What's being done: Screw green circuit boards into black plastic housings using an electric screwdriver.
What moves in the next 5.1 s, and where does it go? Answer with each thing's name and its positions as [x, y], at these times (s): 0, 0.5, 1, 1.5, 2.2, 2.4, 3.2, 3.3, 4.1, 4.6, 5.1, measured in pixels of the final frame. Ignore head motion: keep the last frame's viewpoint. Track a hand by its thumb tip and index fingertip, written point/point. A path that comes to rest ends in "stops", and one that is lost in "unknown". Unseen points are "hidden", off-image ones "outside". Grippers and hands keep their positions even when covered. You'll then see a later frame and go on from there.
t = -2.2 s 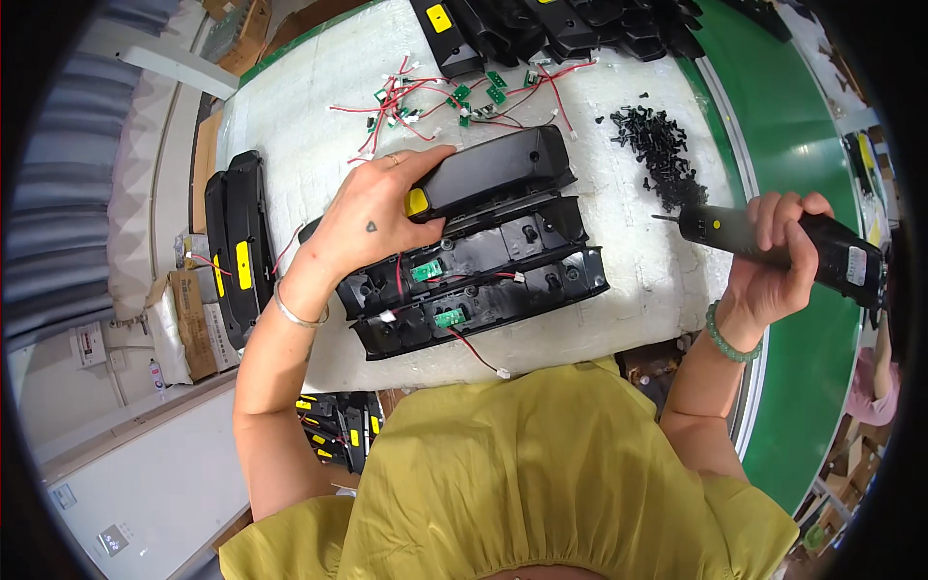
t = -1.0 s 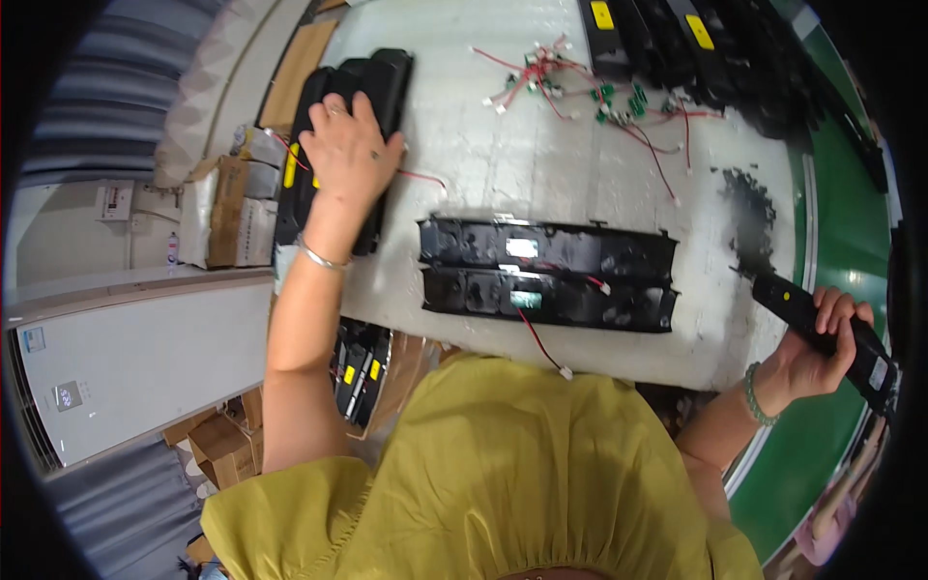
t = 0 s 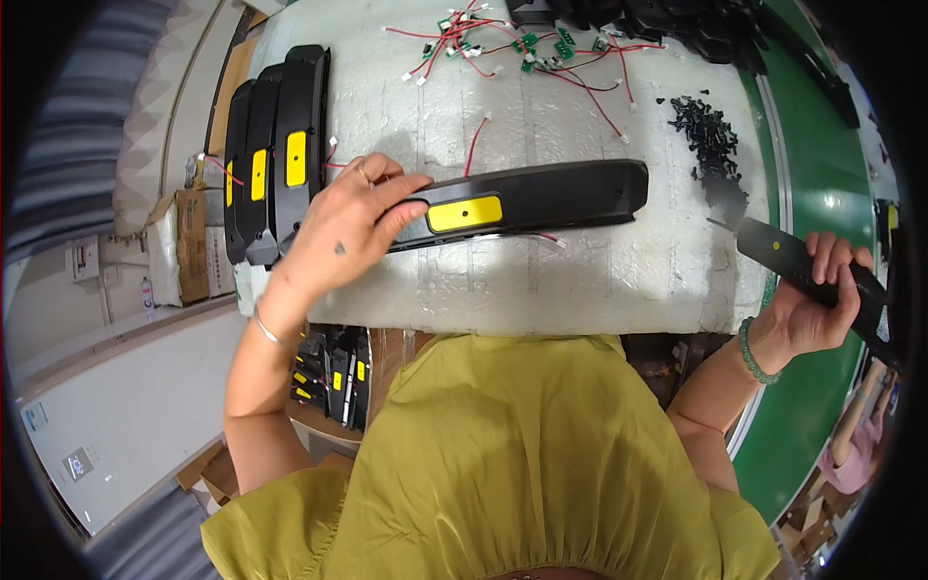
black electric screwdriver: [809, 270] [811, 273] [806, 254] [772, 241] [781, 243] [788, 235] [785, 237] [784, 235] [788, 249] [790, 243] [784, 232]
black housing with yellow label: [486, 206] [498, 216] [263, 172] [264, 157] stops
black housing with circuit board: [493, 235] [520, 241] hidden hidden hidden hidden hidden hidden hidden hidden hidden
long black plastic housing: hidden hidden hidden outside outside [468, 38] [414, 244] [445, 278] [506, 301] stops
long black plastic housing: hidden hidden hidden hidden [518, 46] [491, 99] [517, 207] [517, 207] [518, 202] [563, 192] [540, 192]
long black plastic housing: hidden hidden hidden hidden hidden [526, 10] [504, 49] stops
left hand: [417, 212]/[420, 186] [495, 246]/[501, 165] [269, 163]/[212, 148] outside outside [468, 23]/[468, 11] [454, 273]/[464, 240] [461, 289]/[482, 269] [457, 224]/[489, 209] [509, 188]/[548, 181] [532, 179]/[573, 158]
right hand: [844, 279]/[857, 251] [837, 267]/[843, 248] [810, 240]/[821, 211] [733, 210]/[761, 191] [757, 216]/[779, 200] [767, 211]/[785, 188] [775, 209]/[792, 179] [771, 207]/[788, 179] [781, 225]/[799, 196] [786, 219]/[803, 194] [791, 216]/[804, 188]

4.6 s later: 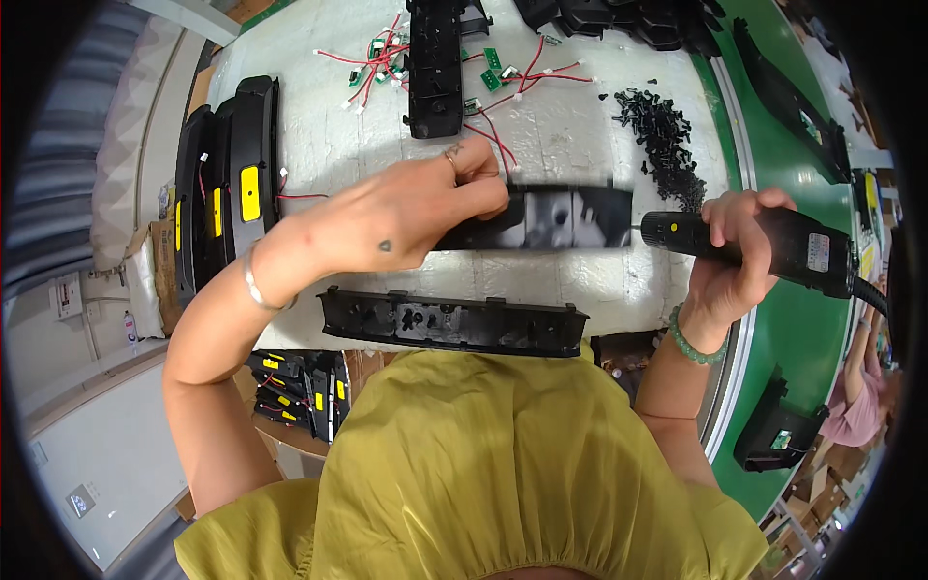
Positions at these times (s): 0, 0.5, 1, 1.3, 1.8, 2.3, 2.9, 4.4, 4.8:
black electric screwdriver: [751, 245] [745, 233] [751, 218] [751, 213] [752, 206] [750, 203] [751, 194] [754, 206] [757, 212]
long black plastic housing: [454, 322] [454, 322] [470, 296] [474, 315] stops
long black plastic housing: [490, 217] [472, 220] [462, 247] [470, 266] stops
long black plastic housing: [436, 61] [436, 61] [436, 61] [436, 61] [479, 19] [489, 139] [456, 181] [465, 212] [465, 212]
long black plastic housing: outside outside outside outside outside outside outside [456, 158] [465, 175]
left hand: [438, 218]/[474, 208] [465, 204]/[506, 178] [455, 325]/[478, 221] [454, 114]/[431, 75] [436, 74]/[435, 18] [478, 150]/[501, 106] [448, 196]/[463, 160] [439, 144]/[459, 112] [528, 112]/[531, 88]
right hand: [745, 219]/[765, 189] [753, 214]/[767, 181] [760, 196]/[767, 163] [735, 192]/[753, 160] [744, 184]/[758, 151] [739, 181]/[751, 149] [741, 172]/[754, 143] [734, 186]/[752, 157] [724, 190]/[743, 157]

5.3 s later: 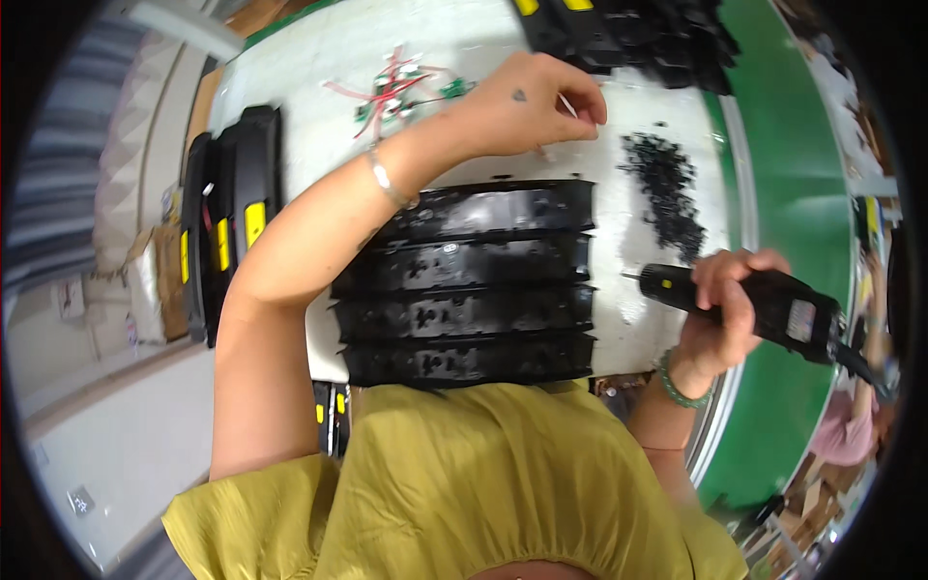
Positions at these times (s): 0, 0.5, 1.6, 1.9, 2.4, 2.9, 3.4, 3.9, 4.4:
left hand: [583, 134]/[591, 125] [408, 223]/[412, 211] [425, 220]/[423, 212] [411, 204]/[412, 196] [624, 137]/[628, 129] [627, 121]/[628, 113] [421, 254]/[419, 237] [423, 270]/[421, 256] [538, 190]/[545, 179]
right hand: [731, 283]/[758, 249] [741, 275]/[759, 229] [739, 289]/[761, 242] [742, 287]/[764, 239] [723, 286]/[756, 259] [736, 290]/[767, 260] [745, 294]/[764, 252] [744, 297]/[763, 254] [731, 290]/[764, 257]

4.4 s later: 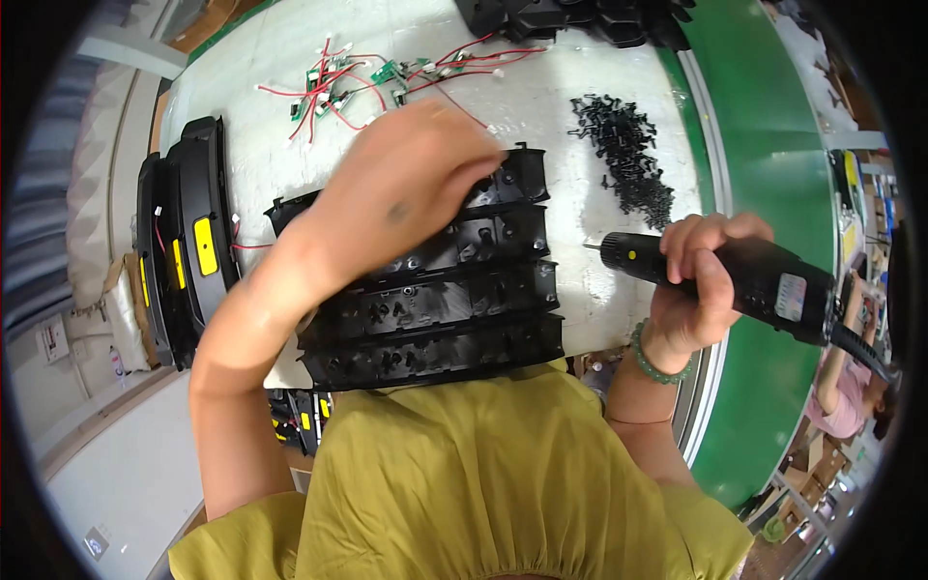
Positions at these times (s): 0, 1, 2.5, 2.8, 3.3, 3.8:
black electric screwdriver: [721, 275] [699, 270] [713, 325] [705, 318] [698, 291] [708, 288]
left hand: [477, 168]/[484, 155] [380, 315]/[379, 293] [594, 179]/[599, 173] [541, 172]/[551, 161] [390, 377]/[383, 362] [402, 364]/[394, 355]
right hand: [705, 256]/[741, 216] [724, 261]/[741, 211] [692, 305]/[737, 276] [705, 308]/[747, 266] [725, 286]/[745, 247] [723, 282]/[744, 243]

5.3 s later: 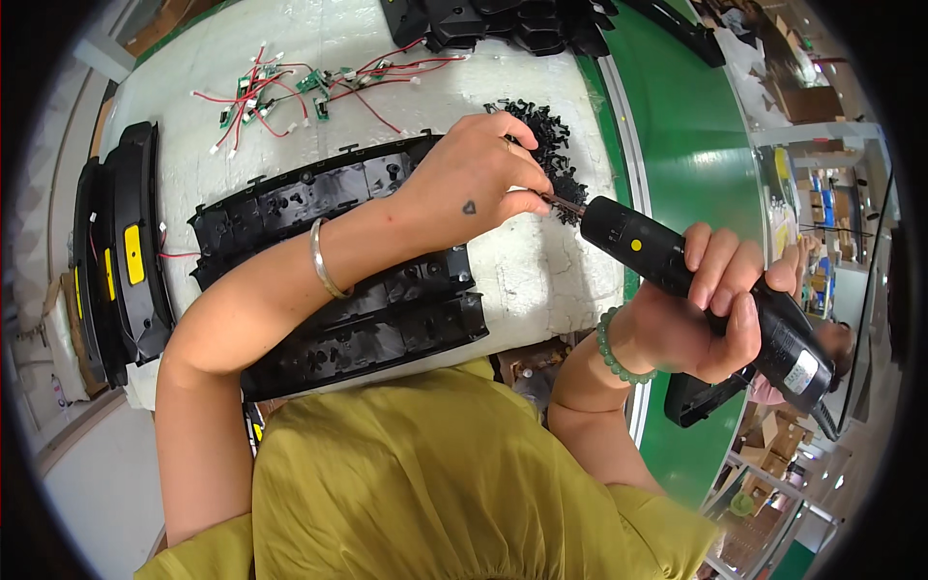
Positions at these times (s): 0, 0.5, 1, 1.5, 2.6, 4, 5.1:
black electric screwdriver: [703, 283] [700, 280] [688, 292] [672, 314] [682, 339] [368, 493] [654, 229]
green circuit board with red wire: hidden hidden hidden hidden [251, 66] [343, 347] [334, 346]
left hand: [540, 205]/[540, 189] [518, 198]/[522, 187] [506, 202]/[502, 201] [460, 215]/[466, 201] [267, 81]/[271, 51] [324, 377]/[327, 374] [330, 360]/[323, 350]
right hand: [748, 310]/[788, 264] [751, 322]/[786, 282] [739, 338]/[785, 303] [727, 357]/[779, 312] [732, 368]/[779, 320] [381, 520]/[382, 509] [651, 198]/[680, 177]

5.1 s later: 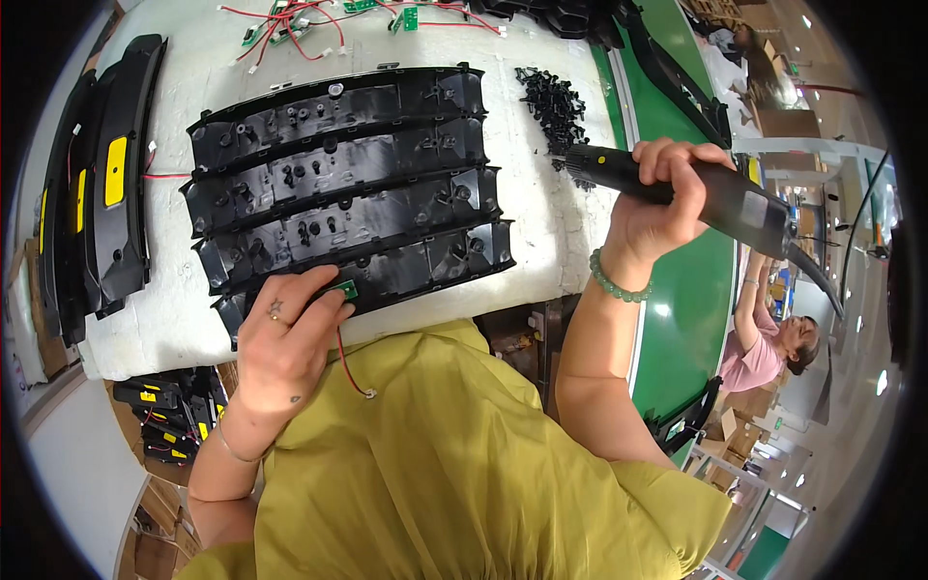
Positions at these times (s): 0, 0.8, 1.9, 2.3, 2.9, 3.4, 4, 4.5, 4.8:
black electric screwdriver: [682, 188] [666, 294] [403, 417] [364, 423] [593, 351] [689, 212] [716, 264] [714, 289] [700, 327]
left hand: [336, 310]/[334, 294] [438, 229]/[441, 201] [331, 306]/[320, 296] [329, 308]/[321, 293] [311, 309]/[304, 287] [313, 297]/[299, 264] [557, 189]/[568, 166] [527, 159]/[539, 169] [493, 165]/[513, 187]
right hand: [682, 161]/[704, 149] [746, 359]/[790, 310] [416, 471]/[453, 436] [360, 482]/[408, 448] [621, 424]/[657, 365] [691, 187]/[714, 176] [744, 272]/[775, 242] [780, 358]/[809, 322] [764, 418]/[796, 383]

